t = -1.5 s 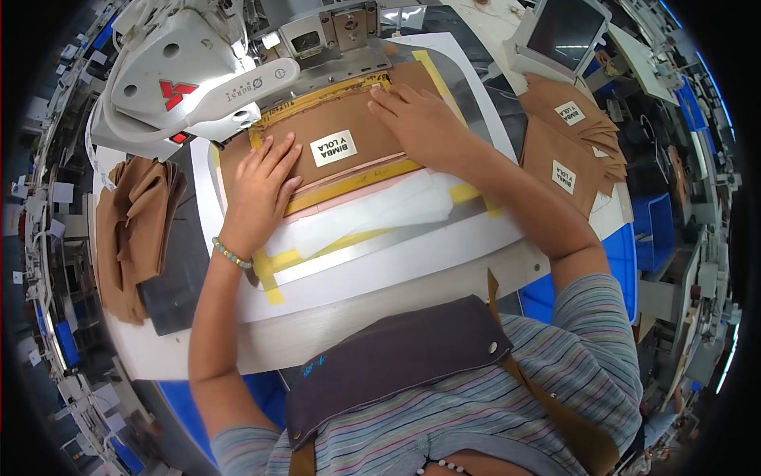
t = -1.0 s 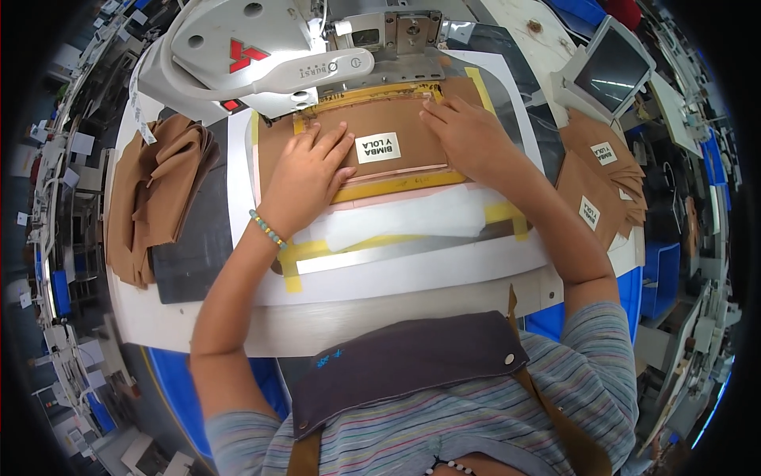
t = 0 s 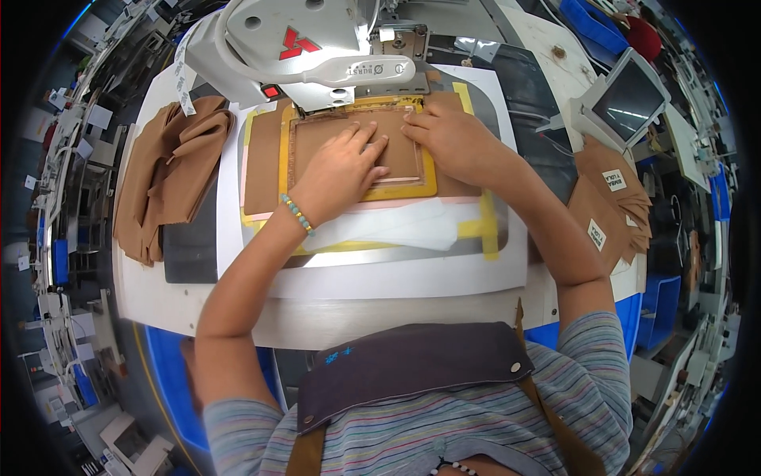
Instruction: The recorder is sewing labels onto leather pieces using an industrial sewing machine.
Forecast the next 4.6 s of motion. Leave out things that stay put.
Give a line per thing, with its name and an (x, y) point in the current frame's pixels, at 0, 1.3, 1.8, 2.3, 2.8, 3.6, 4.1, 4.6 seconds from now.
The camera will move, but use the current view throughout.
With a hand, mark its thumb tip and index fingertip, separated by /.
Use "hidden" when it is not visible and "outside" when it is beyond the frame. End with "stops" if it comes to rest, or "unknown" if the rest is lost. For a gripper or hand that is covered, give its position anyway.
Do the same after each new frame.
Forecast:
brown panel with labelled pocket: (354, 148) (302, 159) (299, 155) (297, 150) (297, 134) (293, 114) (297, 118) (305, 126)
stack of plain brown panels: (169, 173) (169, 173) (169, 173) (169, 173) (169, 173) (169, 173) (154, 175) (150, 182)
left hand: (381, 170)/(381, 138) (299, 172)/(309, 150) (327, 202)/(338, 171) (334, 200)/(344, 167) (333, 175)/(342, 145) (310, 141)/(318, 118) (198, 153)/(194, 137) (155, 155)/(166, 151)
right hand: (428, 142)/(407, 130) (393, 184)/(369, 171) (375, 197)/(345, 186) (378, 197)/(350, 187) (380, 178)/(348, 166) (386, 142)/(378, 131) (363, 175)/(340, 163) (407, 143)/(394, 129)

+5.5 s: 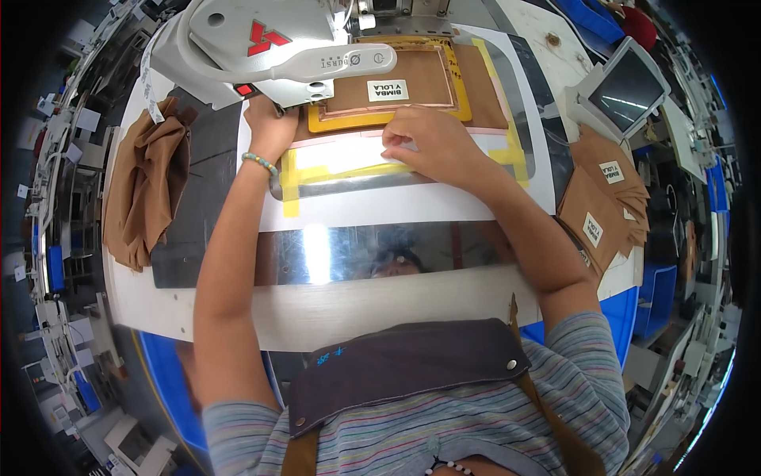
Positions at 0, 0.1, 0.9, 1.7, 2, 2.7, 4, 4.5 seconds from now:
brown panel with labelled pocket: (386, 87) (379, 87) (213, 238) (210, 375) (196, 382) stops
left hand: (295, 102)/(288, 90) (285, 104)/(286, 100) (181, 312)/(182, 297) (211, 419)/(205, 427) (151, 294)/(141, 282) (330, 170)/(314, 127) (334, 164)/(318, 121) (339, 162)/(320, 118)
right hand: (388, 157)/(393, 141) (383, 156)/(390, 141) (403, 134)/(407, 128) (422, 112)/(419, 111) (415, 59)/(412, 57) (357, 109)/(367, 100) (450, 91)/(443, 98) (448, 93)/(449, 100)

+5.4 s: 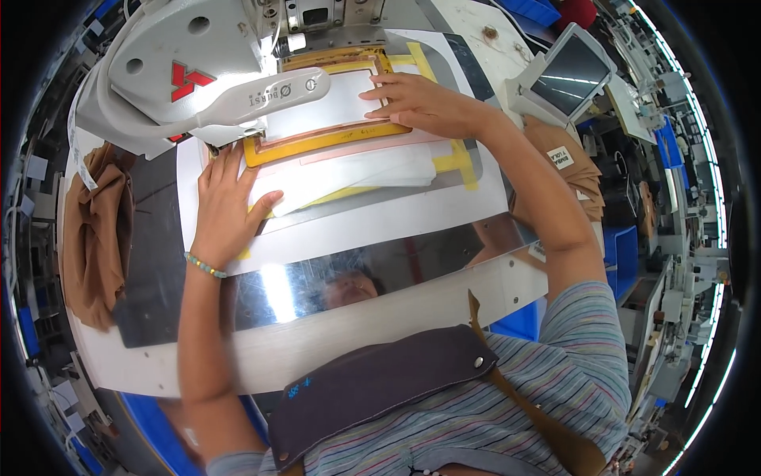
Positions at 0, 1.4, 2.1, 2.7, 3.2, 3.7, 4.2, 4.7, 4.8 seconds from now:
plain brown panel: hidden hidden hidden (96, 201) (81, 213) (82, 248) (119, 300) (70, 309) (62, 320)
plain brown panel: hidden hidden hidden (101, 222) (87, 215) (86, 247) (123, 272) (73, 295) (76, 291)
left hand: (278, 193)/(255, 152) (274, 191)/(255, 152) (285, 188)/(261, 158) (102, 182)/(93, 194) unknown
right hand: (391, 113)/(372, 116) (376, 110)/(378, 117) (272, 125)/(274, 125) (393, 94)/(380, 98) (386, 104)/(375, 107) (333, 133)/(315, 138) (115, 282)/(80, 239) (97, 297)/(76, 233) (90, 325)/(60, 257)

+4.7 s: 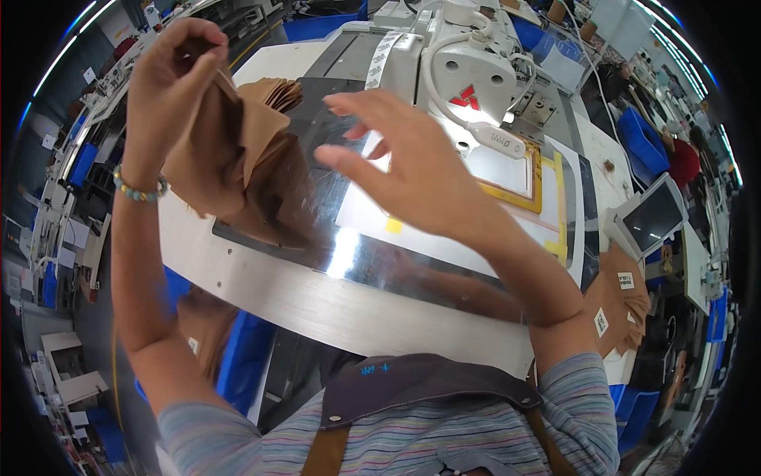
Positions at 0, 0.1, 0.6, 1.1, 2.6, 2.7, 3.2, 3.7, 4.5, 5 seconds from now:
plain brown panel: (238, 149) (253, 140) (400, 221) (468, 229) (327, 158) (332, 158) (465, 166) (478, 181) (485, 168) (482, 169)
plain brown panel: (208, 155) (224, 152) (225, 160) (252, 168) stops
left hand: (210, 53)/(212, 46) (244, 57)/(245, 47) (117, 62)/(124, 49) (393, 235)/(397, 213) (251, 200)/(255, 191) (255, 194)/(262, 184) (367, 164)/(380, 155) (381, 200)/(393, 189) (390, 187)/(402, 165) (393, 197)/(404, 169)
right hand: (330, 153)/(338, 107) (292, 165)/(310, 106) (406, 167)/(398, 168) (494, 153)/(498, 160) (420, 196)/(422, 196) (430, 196)/(432, 197) (531, 224)/(532, 223) (547, 231)/(547, 226) (541, 242)/(549, 221) (547, 243)/(550, 223)

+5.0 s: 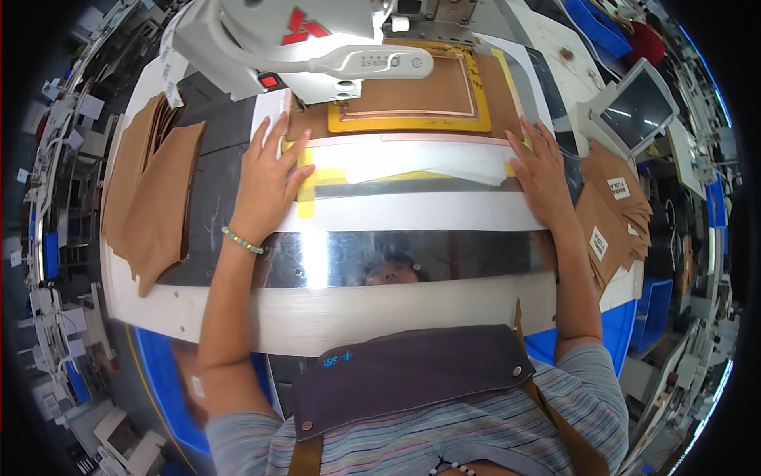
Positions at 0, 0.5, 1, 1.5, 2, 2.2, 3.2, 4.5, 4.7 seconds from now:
brown pocket piece with white label: (598, 242) (598, 242) (598, 242) (598, 242) (597, 236) (599, 135) (379, 96) (410, 81) (412, 76)
left hand: (307, 167)/(308, 131) (308, 166)/(304, 135) (298, 166)/(297, 138) (281, 160)/(288, 132) (279, 162)/(288, 132) (278, 155)/(286, 123) (312, 100)/(326, 84) (302, 108)/(307, 91) (298, 106)/(306, 90)
right hand: (512, 161)/(509, 136) (512, 162)/(510, 137) (507, 164)/(508, 138) (520, 159)/(524, 135) (596, 231)/(598, 229) (604, 139)/(605, 131) (385, 90)/(375, 83) (368, 117)/(347, 119) (366, 113)/(347, 114)

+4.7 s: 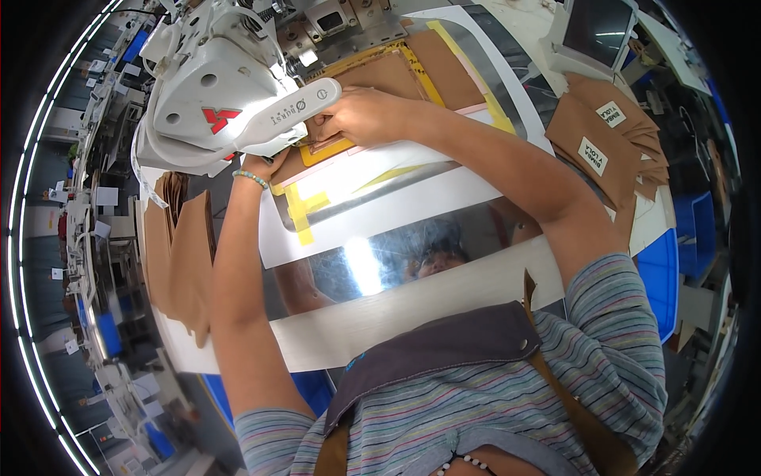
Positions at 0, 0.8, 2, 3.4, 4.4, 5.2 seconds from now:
plain brown panel: (447, 71) (447, 71) (379, 148) (356, 157) (306, 181) (294, 190)
brown pocket piece with white label: (369, 81) (360, 101) (380, 153) (353, 162) (291, 188) (285, 198)
left hand: (285, 144)/(286, 127) (292, 137)/(287, 124) (325, 195)/(332, 178) (371, 183)/(364, 150) (349, 180)/(336, 151) (304, 216)/(304, 186)
right hand: (338, 133)/(321, 141) (335, 113)/(320, 114) (442, 126)/(425, 116) (422, 126)/(400, 120) (371, 147)/(344, 142) (361, 191)/(334, 193)

